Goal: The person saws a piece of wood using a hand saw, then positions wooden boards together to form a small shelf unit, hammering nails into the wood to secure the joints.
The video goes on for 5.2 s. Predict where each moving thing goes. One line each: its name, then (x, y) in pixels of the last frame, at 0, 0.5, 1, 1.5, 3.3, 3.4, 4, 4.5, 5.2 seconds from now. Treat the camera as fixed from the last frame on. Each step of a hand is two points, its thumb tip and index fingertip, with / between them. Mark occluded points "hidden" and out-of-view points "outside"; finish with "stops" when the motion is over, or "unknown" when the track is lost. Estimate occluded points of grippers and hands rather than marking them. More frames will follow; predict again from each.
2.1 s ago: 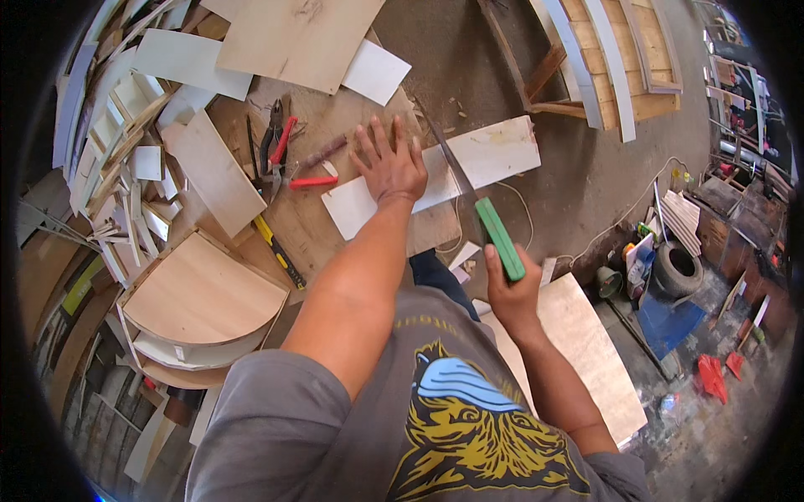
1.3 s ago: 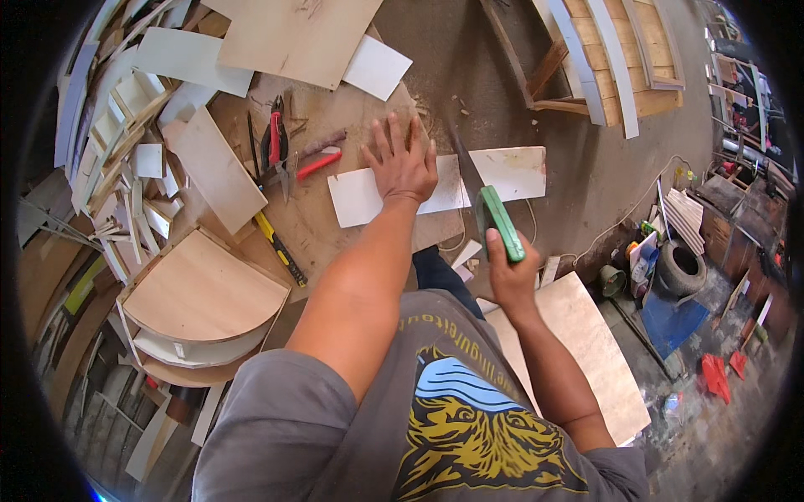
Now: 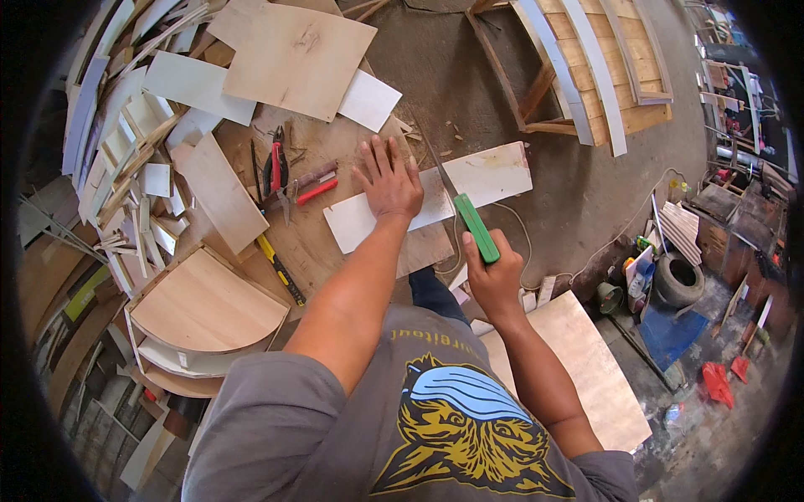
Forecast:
hand saw with green handle: (457, 198) (447, 172) (457, 209) (460, 212) (451, 165) (451, 168) (468, 252) (460, 200) (453, 173)
right hand: (466, 236)/(478, 250) (454, 211)/(465, 225) (465, 249)/(473, 263) (463, 252)/(468, 261) (451, 185)/(458, 197) (453, 197)/(461, 209) (464, 274)/(468, 289) (464, 245)/(467, 257) (451, 191)/(461, 207)

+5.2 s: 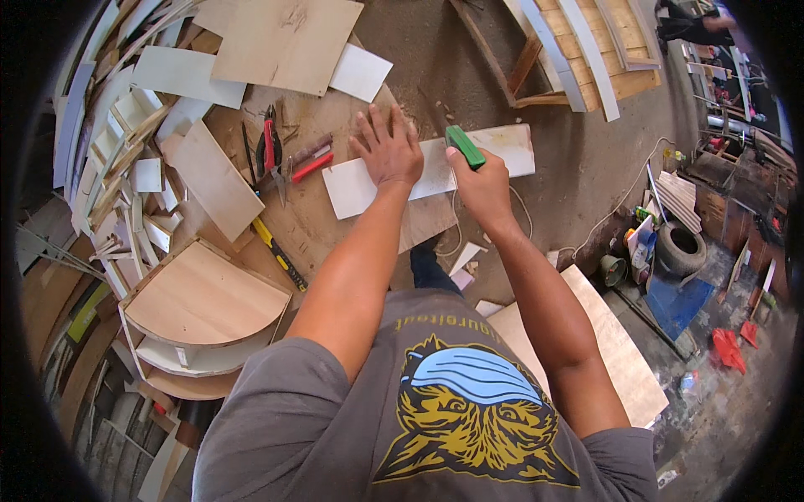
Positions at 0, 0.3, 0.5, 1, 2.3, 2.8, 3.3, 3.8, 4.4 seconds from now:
hand saw with green handle: (452, 132) (446, 120) (481, 183) (449, 122) (460, 146) (466, 159) (445, 116) (465, 161) (444, 113)
white-faced wooden board: (428, 167) (424, 149) (423, 151) hidden (422, 152) stops
left hand: (410, 128)/(394, 103) (400, 113)/(377, 94) (396, 116)/(374, 96) unknown
right hand: (452, 150)/(463, 167) (456, 153)/(471, 153) (486, 218)/(497, 226) (459, 163)/(472, 176) (466, 170)/(476, 185) (471, 186)/(479, 201) (450, 150)/(465, 163) (471, 190)/(478, 197) (456, 153)/(466, 166)

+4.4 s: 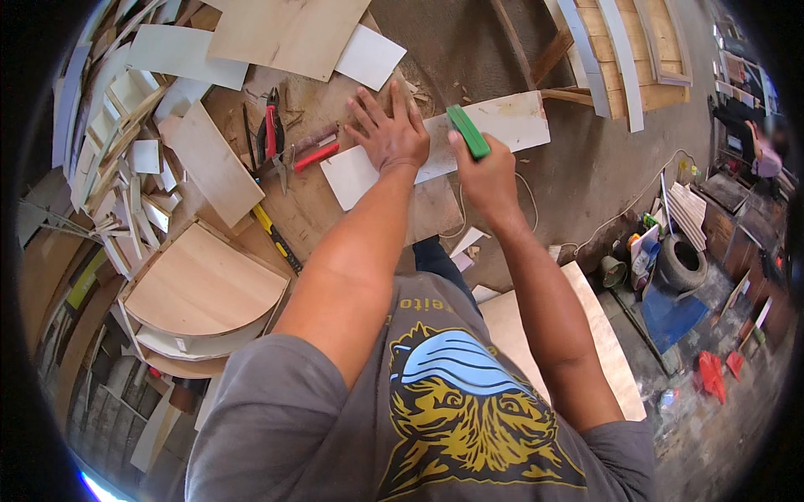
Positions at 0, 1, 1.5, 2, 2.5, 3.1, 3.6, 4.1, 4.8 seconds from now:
hand saw with green handle: (454, 113) (479, 185) (459, 126) (463, 144) (481, 191) (458, 114) (480, 163) (534, 223) (536, 271)
white-faced wooden board: (433, 148) (429, 146) (430, 148) (430, 150) (432, 149) (434, 148) (388, 163) stops
right hand: (464, 158)/(473, 172) (475, 213)/(486, 226) (461, 167)/(472, 179) (470, 176)/(476, 185) (479, 221)/(488, 231) (469, 150)/(477, 158) (488, 189)/(496, 203) (524, 268)/(526, 275) (513, 304)/(521, 302)

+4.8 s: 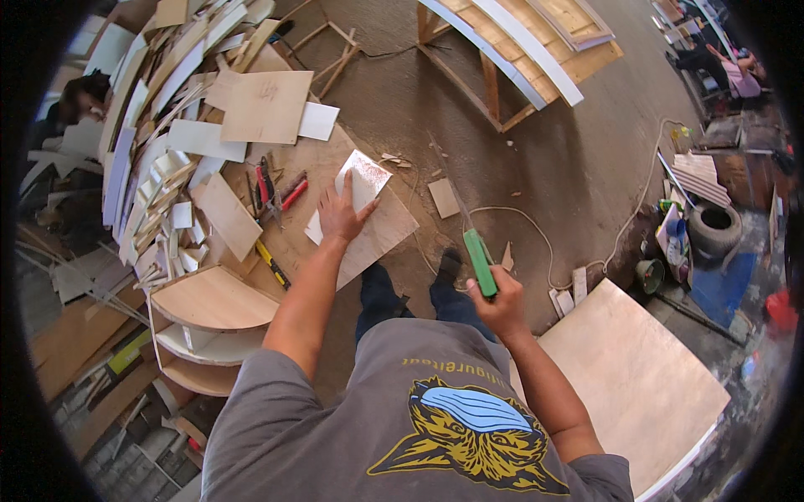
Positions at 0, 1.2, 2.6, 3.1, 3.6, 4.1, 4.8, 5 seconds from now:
hand saw with green handle: (467, 226) (309, 194) stops
white-faced wooden board: (352, 192) (395, 278) (435, 223) (442, 219) (466, 229) (467, 240) (320, 299) (301, 292)
short wooden offcut: (443, 197) (443, 197) (441, 195) (436, 189) (472, 197) (478, 187) (301, 246) (275, 232)
left hand: (374, 204)/(347, 173) (396, 275)/(397, 274) (432, 218)/(430, 221) (437, 218)/(437, 219) (462, 228)/(459, 226) (463, 243)/(464, 236) (316, 305)/(312, 297) (299, 299)/(294, 294)
right hand: (472, 279)/(483, 277) (410, 254)/(415, 242) (451, 215)/(455, 212) (453, 213)/(456, 212) (481, 225)/(483, 215) (501, 223)/(501, 204) (344, 243)/(342, 223) (316, 227)/(314, 211)

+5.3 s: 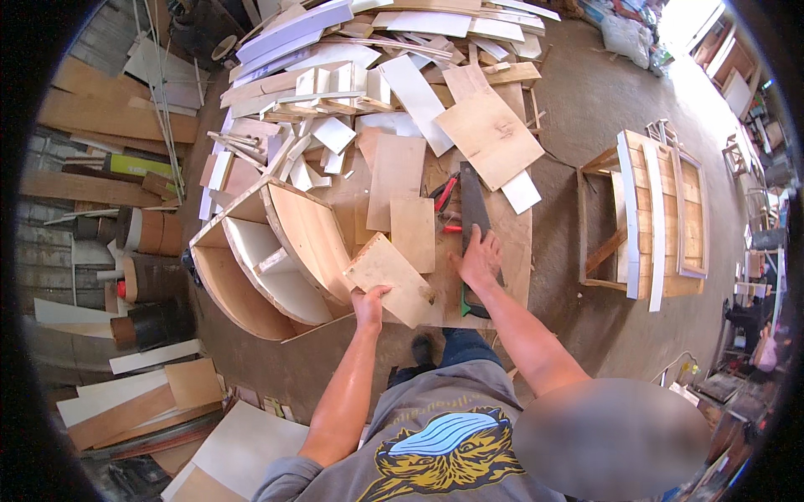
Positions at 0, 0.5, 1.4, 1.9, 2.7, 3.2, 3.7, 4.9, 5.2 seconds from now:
hand saw with green handle: (474, 223) (489, 230) (499, 186) stops
white-faced wooden board: (389, 280) (403, 277) (403, 281) (402, 270) (410, 261) (407, 262) (416, 288) (367, 338) (370, 340)
purple-brown sanding stick: (451, 215) (451, 215) (455, 223) (454, 258) (380, 314) (408, 271) (428, 257) (310, 336) (315, 339)
left hand: (387, 287)/(378, 274) (399, 284)/(395, 273) (393, 281)/(393, 275) (404, 277)/(401, 266) (414, 284)/(409, 272) (407, 268)/(401, 260) (408, 266)/(412, 250) (360, 325)/(370, 314) (363, 329)/(372, 316)
right hand: (454, 256)/(476, 228) (492, 261)/(497, 229) (467, 229)/(469, 218) (467, 254)/(467, 236) (421, 288)/(413, 264) (425, 260)/(420, 236) (439, 252)/(440, 224) (355, 308)/(350, 285) (362, 305)/(365, 283)

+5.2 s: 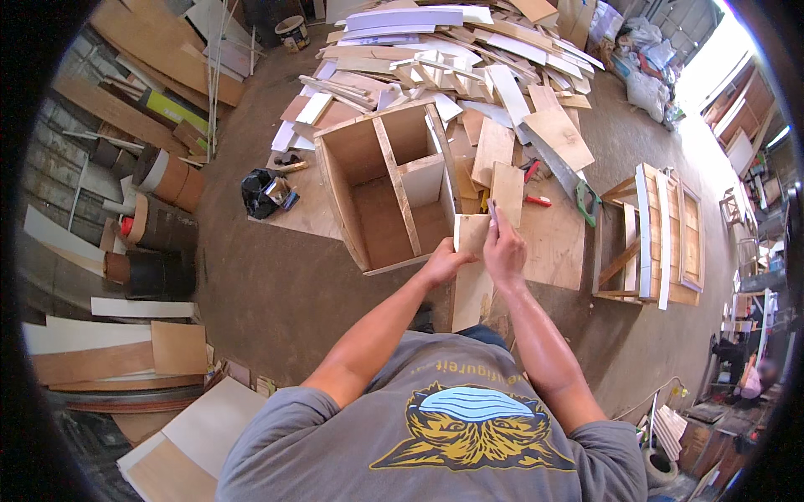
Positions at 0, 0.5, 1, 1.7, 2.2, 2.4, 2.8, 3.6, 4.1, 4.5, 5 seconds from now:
white-faced wooden board: (472, 271) (478, 289) (456, 320) (387, 330) (383, 330) (389, 326) (399, 314) (417, 316) (417, 327) stops
purple-brown sanding stick: (492, 215) (495, 232) (451, 277) (385, 283) (397, 279) (367, 299) (411, 266) (435, 255) (414, 288) (433, 268) (431, 278)
left hand: (472, 257)/(476, 249) (478, 274)/(481, 264) (455, 301)/(454, 292) (384, 321)/(390, 309) (382, 321)/(388, 308) (387, 319)/(392, 305) (396, 307)/(400, 294) (414, 318)/(417, 296) (409, 333)/(420, 301) (402, 327)/(416, 298) (407, 320)/(421, 295)
right hand: (491, 222)/(497, 204) (497, 245)/(497, 226) (463, 288)/(460, 268) (390, 296)/(388, 276) (394, 296)/(393, 275) (385, 308)/(381, 287) (416, 278)/(417, 255) (448, 261)/(434, 268) (426, 306)/(426, 282) (439, 283)/(440, 259) (429, 304)/(428, 279)

